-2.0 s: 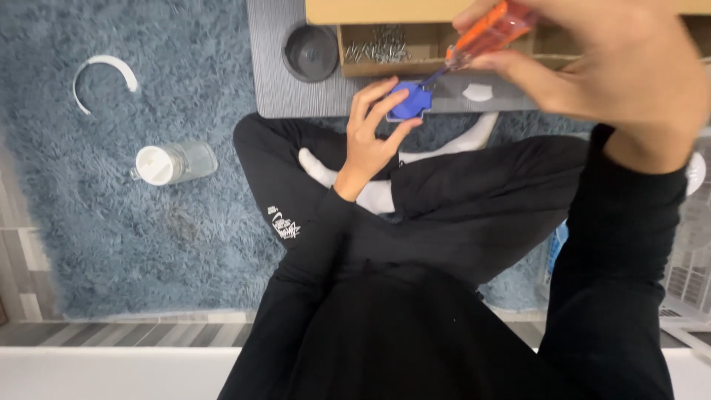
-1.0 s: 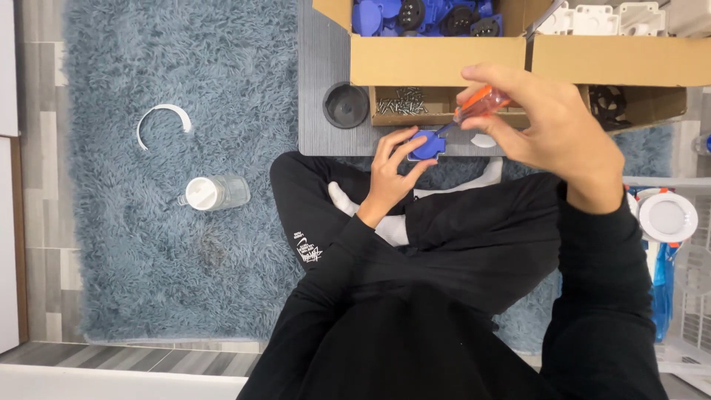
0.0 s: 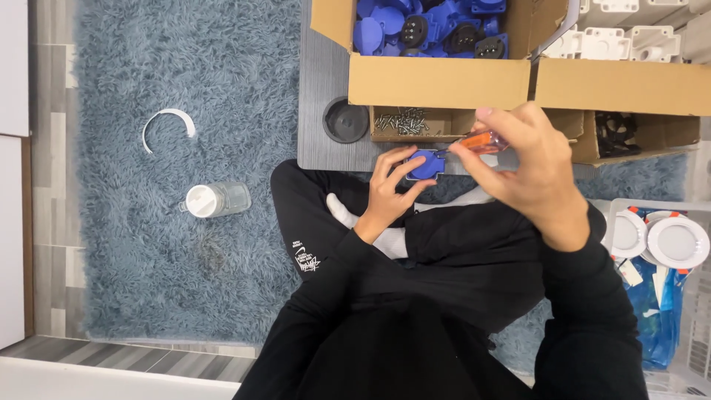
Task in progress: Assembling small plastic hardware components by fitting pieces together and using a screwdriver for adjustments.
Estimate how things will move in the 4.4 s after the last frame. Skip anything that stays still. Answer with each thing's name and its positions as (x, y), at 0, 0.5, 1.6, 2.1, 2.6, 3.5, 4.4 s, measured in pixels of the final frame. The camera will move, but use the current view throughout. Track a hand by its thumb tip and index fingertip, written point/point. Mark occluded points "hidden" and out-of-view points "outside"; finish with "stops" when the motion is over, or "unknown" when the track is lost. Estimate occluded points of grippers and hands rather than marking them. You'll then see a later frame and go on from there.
orange-handled screwdriver: (471, 143) (559, 164) (491, 136) (515, 151) (528, 159) (528, 161) (537, 162)
left hand: (433, 182)/(423, 158) (433, 181)/(423, 159) (438, 177)/(432, 152) (435, 178)/(430, 154) (416, 140)/(413, 117) (417, 128)/(417, 117) (414, 127)/(417, 118)
right hand: (460, 146)/(484, 109) (608, 167)/(628, 146) (491, 141)/(515, 135) (531, 162)/(567, 162) (557, 171)/(594, 172) (559, 173)/(597, 172) (575, 175)/(610, 176)

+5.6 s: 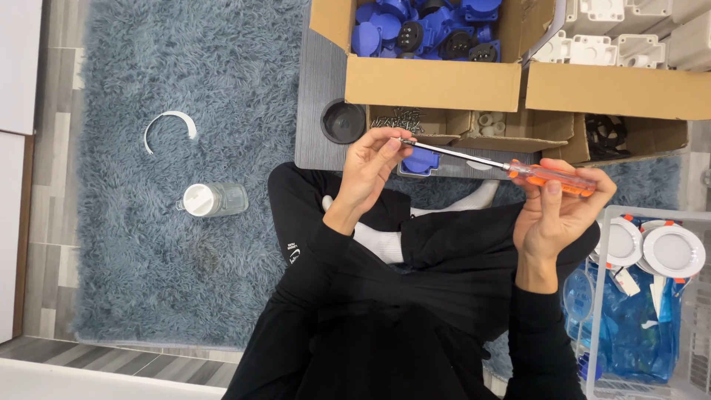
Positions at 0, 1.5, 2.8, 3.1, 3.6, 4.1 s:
orange-handled screwdriver: (513, 170) (557, 186) (482, 129) (482, 129) (471, 135) (475, 133)
small metal screw: (402, 140) (415, 194) (423, 159) stops
left hand: (394, 146)/(399, 135) (420, 204)/(411, 192) (431, 164)/(421, 143) stops
right hand: (553, 182)/(584, 174) (595, 180)/(673, 158) (492, 137)/(530, 90) (467, 129)/(511, 80) (475, 148)/(477, 90) (447, 131)/(485, 89)

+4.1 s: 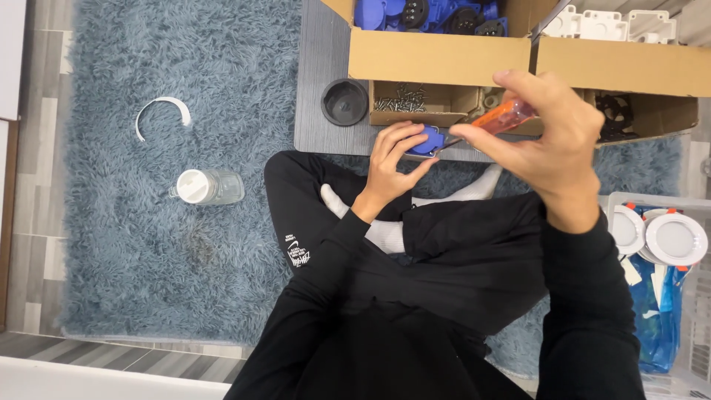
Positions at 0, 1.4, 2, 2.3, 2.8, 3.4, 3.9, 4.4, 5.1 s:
orange-handled screwdriver: (489, 121) (475, 130) (477, 121) (474, 127) (478, 119) (472, 122) (472, 120) (472, 120) (471, 133)
right hand: (459, 120)/(502, 76) (490, 150)/(474, 75) (439, 107)/(482, 69) (483, 147)/(471, 70) (443, 113)/(480, 76) (470, 136)/(471, 81) (454, 138)/(466, 71) (452, 127)/(471, 76) (484, 151)/(463, 92)

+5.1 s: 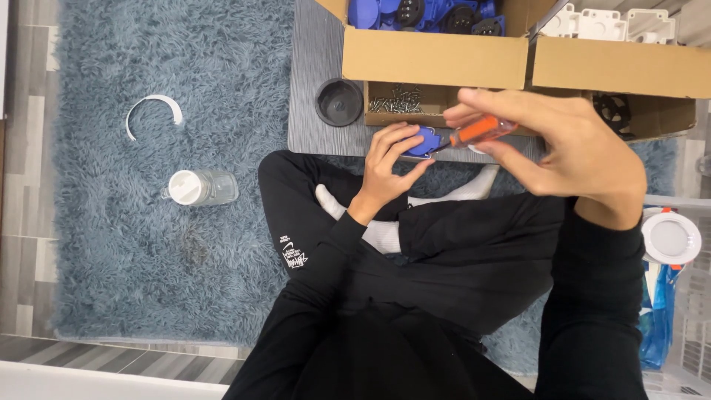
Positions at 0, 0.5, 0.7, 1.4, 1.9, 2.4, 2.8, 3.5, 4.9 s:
orange-handled screwdriver: (469, 133) (478, 131) (472, 128) (472, 126) (465, 125) (465, 126) (461, 127) (462, 133) (503, 127)
right hand: (482, 152)/(461, 92) (430, 122)/(483, 81) (486, 143)/(471, 67) (430, 112)/(473, 74) (458, 133)/(461, 82) (444, 122)/(462, 71) (462, 137)/(463, 75) (450, 131)/(468, 78) (508, 130)/(545, 131)

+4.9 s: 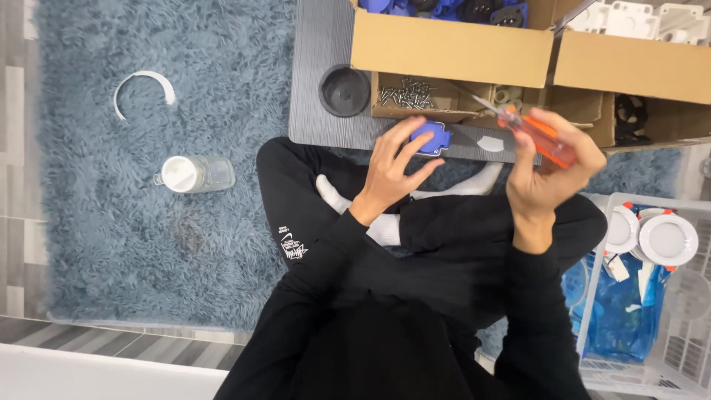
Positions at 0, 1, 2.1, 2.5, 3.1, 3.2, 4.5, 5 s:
orange-handled screwdriver: (520, 126) (471, 200) (493, 202) (501, 195) (491, 200) (488, 201) (464, 199) (467, 201)
small metal screw: hidden (383, 171) (398, 165) (409, 170) (423, 176) (418, 179) (380, 189) (378, 188)
left hand: (439, 159)/(430, 132) (380, 176)/(383, 162) (395, 168)/(396, 163) (428, 85)/(427, 83) (401, 136)/(400, 142) (390, 157)/(383, 165) (380, 189)/(383, 183) (376, 189)/(378, 184)
right hand: (525, 129)/(566, 135) (510, 209)/(528, 206) (538, 211)/(548, 207) (548, 202)/(543, 200) (532, 209)/(528, 203) (528, 208)/(525, 202) (510, 203)/(514, 197) (512, 206)/(520, 200)

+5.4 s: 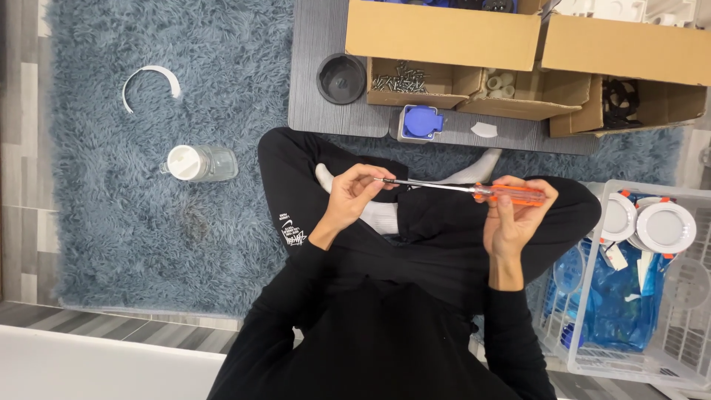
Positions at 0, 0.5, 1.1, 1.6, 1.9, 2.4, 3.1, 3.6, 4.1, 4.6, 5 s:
orange-handled screwdriver: (475, 190) (443, 183) (374, 139) (380, 97) (401, 95) (412, 105) (406, 103) (410, 104) (414, 101) (415, 102) (418, 108)
left hand: (382, 182)/(385, 176) (428, 204)/(427, 164) (387, 156)/(372, 117) (397, 117)/(370, 67) (417, 123)/(401, 67) (408, 105)/(424, 70) (423, 109)/(421, 69) (424, 113)/(429, 63) (429, 112)/(434, 64) (433, 109)/(436, 62) (433, 118)/(439, 66)
right hand: (509, 194)/(535, 183) (439, 187)/(475, 155) (430, 149)/(451, 117) (414, 144)/(436, 118) stops

